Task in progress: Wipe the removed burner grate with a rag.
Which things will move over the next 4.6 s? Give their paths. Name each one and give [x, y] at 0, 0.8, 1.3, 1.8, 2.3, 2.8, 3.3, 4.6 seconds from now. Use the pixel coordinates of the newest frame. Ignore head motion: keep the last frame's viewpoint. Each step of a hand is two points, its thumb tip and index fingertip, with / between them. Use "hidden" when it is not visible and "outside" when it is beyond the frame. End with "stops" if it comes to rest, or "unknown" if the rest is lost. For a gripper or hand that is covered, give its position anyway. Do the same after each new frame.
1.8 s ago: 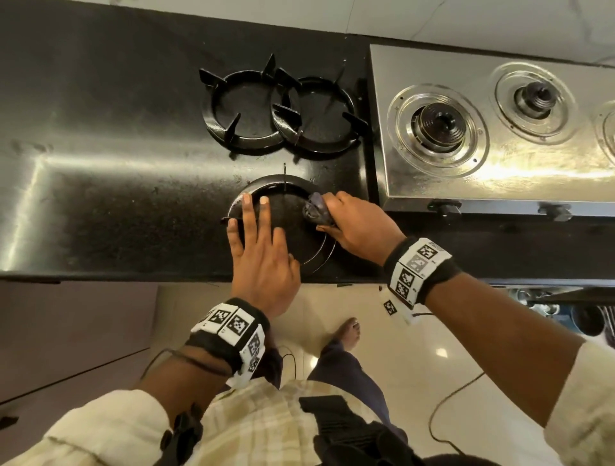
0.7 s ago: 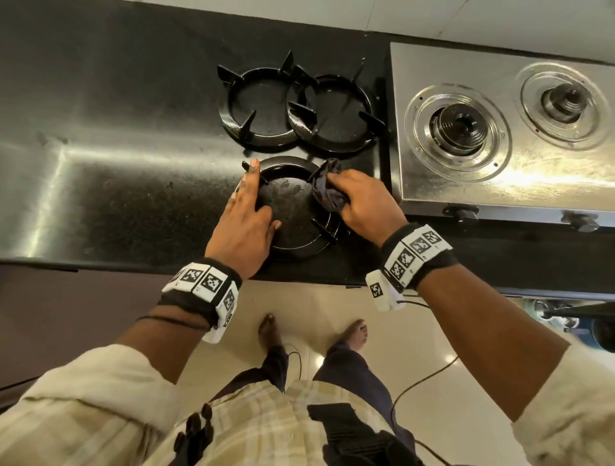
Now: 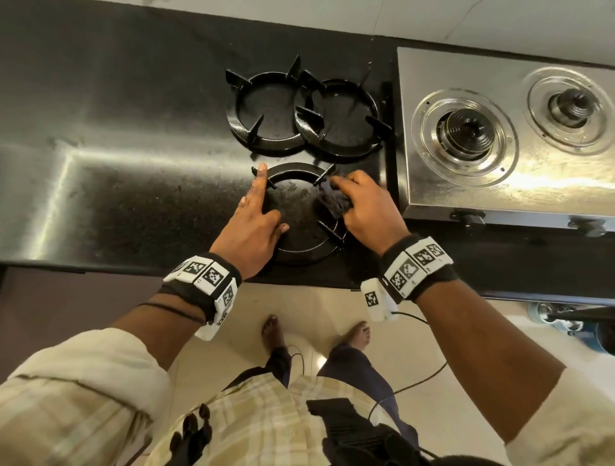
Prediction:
black round burner grate: [296, 211] [295, 221] [293, 224] [297, 226] [297, 228] [304, 230] [301, 229] [294, 205]
dark grey rag: [333, 199] [334, 222] [324, 223] [321, 235] [321, 195] [343, 198] [357, 251] [320, 218]
left hand: [282, 228]/[272, 237] [314, 249]/[294, 222] [330, 266]/[298, 228] [329, 268]/[300, 226] [329, 272]/[301, 233] [333, 280]/[309, 243] [332, 279]/[306, 238] [279, 220]/[277, 174]
right hand: [341, 200]/[333, 177] [334, 240]/[329, 210] [313, 231]/[333, 232] [333, 245]/[331, 227] [330, 194]/[329, 166] [359, 195]/[351, 181] [370, 255]/[351, 241] [334, 220]/[330, 208]

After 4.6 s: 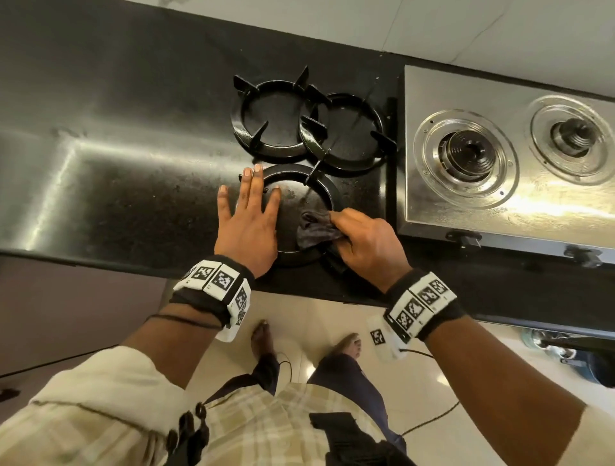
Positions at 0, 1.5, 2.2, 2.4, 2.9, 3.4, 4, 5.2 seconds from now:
black round burner grate: [291, 213] [290, 212] [292, 214] [293, 219] [296, 225] [286, 219] [282, 213] [293, 220]
dark grey rag: [316, 229] [325, 208] [330, 207] [340, 209] [329, 212] [312, 233] [318, 202] [324, 262]
left hand: [275, 228]/[277, 182] [328, 261]/[269, 172] [316, 267]/[274, 172] [299, 272]/[278, 166] [294, 278]/[289, 172] [302, 270]/[274, 191] [309, 257]/[275, 192] [300, 268]/[289, 207]
right hand: [330, 233]/[327, 220] [334, 202]/[332, 192] [338, 204]/[333, 195] [347, 204]/[344, 190] [334, 217]/[337, 210] [311, 236]/[330, 251] [327, 214]/[321, 193] [325, 253]/[313, 247]

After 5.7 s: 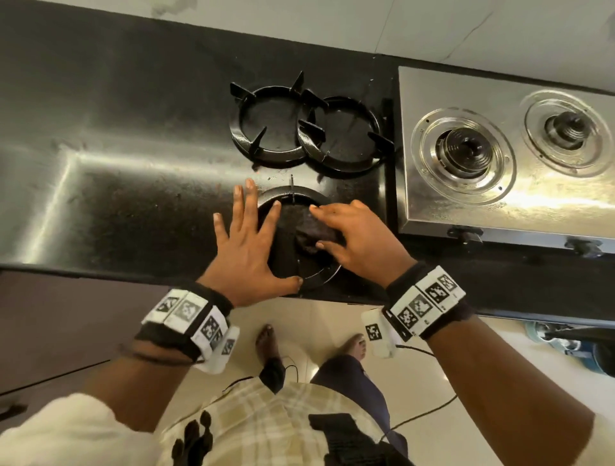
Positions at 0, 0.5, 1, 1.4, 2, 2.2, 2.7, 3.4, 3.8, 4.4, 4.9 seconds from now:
black round burner grate: [296, 236] [292, 214] [290, 211] [294, 212] [291, 215] [294, 218] [297, 218] [286, 216] [283, 221] [284, 223] [276, 215]
dark grey rag: [315, 233] [309, 217] [333, 189] [335, 239] [335, 199] [334, 232] [368, 186] [317, 220] [342, 216] [315, 235] [336, 186]
left hand: [304, 283]/[277, 200] [290, 258]/[281, 194] [324, 261]/[280, 189] [320, 253]/[287, 190] [310, 260]/[303, 224] [312, 261]/[303, 223] [287, 272]/[304, 194] [295, 264]/[285, 207] [310, 267]/[283, 224] [309, 268]/[279, 218] [297, 249]/[276, 203]
right hand: [320, 241]/[313, 207] [317, 219]/[316, 206] [339, 192]/[336, 179] [331, 237]/[328, 242] [341, 198]/[336, 186] [343, 234]/[332, 222] [372, 189]/[368, 187] [319, 235]/[328, 229] [345, 195]/[335, 207] [327, 246]/[317, 239] [333, 190]/[332, 189]

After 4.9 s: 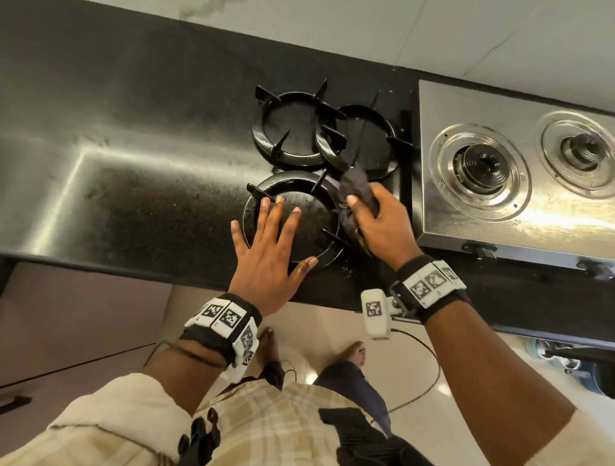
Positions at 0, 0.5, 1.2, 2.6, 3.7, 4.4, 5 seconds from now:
black round burner grate: [294, 221] [295, 223] [382, 194] outside outside outside outside
dark grey rag: [355, 195] [349, 254] [466, 242] outside outside outside outside
left hand: [314, 256]/[295, 209] [278, 253]/[267, 263] [371, 216]/[349, 230] outside outside outside outside
right hand: [352, 199]/[351, 198] [336, 250]/[335, 236] [450, 230]/[447, 229] outside outside outside outside

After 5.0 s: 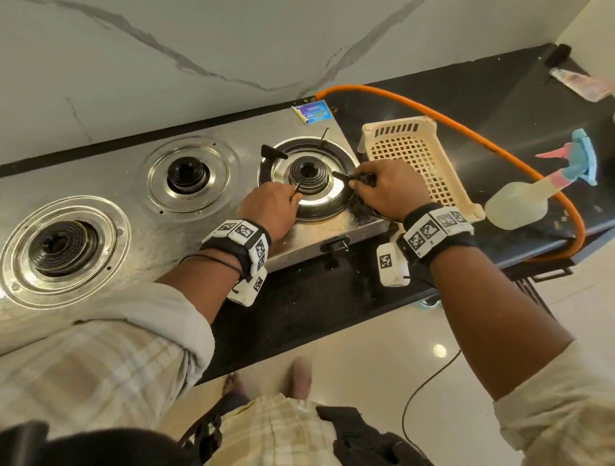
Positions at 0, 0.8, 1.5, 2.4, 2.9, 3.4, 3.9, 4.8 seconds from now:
dark grey rag: [366, 180] [358, 177] [357, 181] [176, 237] outside outside outside outside
left hand: [299, 190]/[291, 201] [302, 193]/[293, 201] [301, 193]/[291, 202] [93, 259]/[72, 269] outside outside outside outside
right hand: [353, 179]/[354, 174] [349, 176]/[356, 178] [346, 181]/[352, 179] [142, 221]/[151, 211] outside outside outside outside

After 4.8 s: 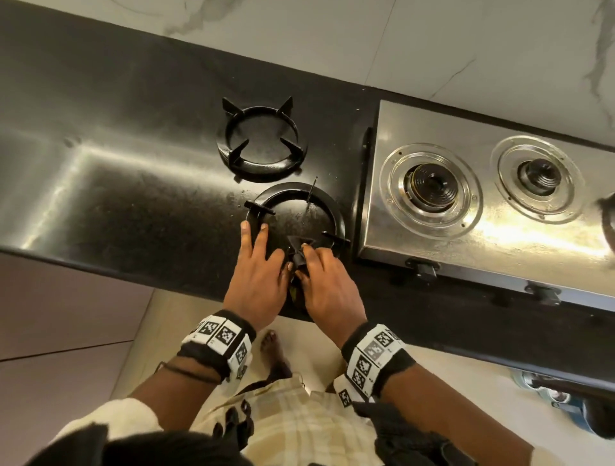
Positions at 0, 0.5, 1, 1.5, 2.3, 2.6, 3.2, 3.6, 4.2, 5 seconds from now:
dark grey rag: [300, 258] [305, 266] [318, 275] [324, 257] [328, 268] [332, 282] [311, 250] [312, 240] [307, 242] [295, 260]
black round burner grate: [294, 229] [299, 231] [306, 234] [296, 237] [294, 232] [290, 226] [284, 226] [283, 225] [283, 222] [290, 223]
left hand: [286, 265]/[286, 269] [290, 270]/[285, 271] [287, 266]/[281, 272] [271, 265]/[265, 268] [265, 257]/[263, 252] [261, 245]/[254, 219] [297, 273]/[297, 255] [303, 253]/[299, 264] [292, 250]/[291, 249] [275, 254]/[275, 241]
right hand: [301, 274]/[306, 245] [312, 276]/[315, 248] [328, 289]/[328, 257] [320, 266]/[323, 244] [322, 270]/[332, 272] [326, 275]/[326, 266] [313, 272]/[316, 248] [312, 258]/[318, 243] [303, 258]/[309, 243] [293, 269]/[293, 252]

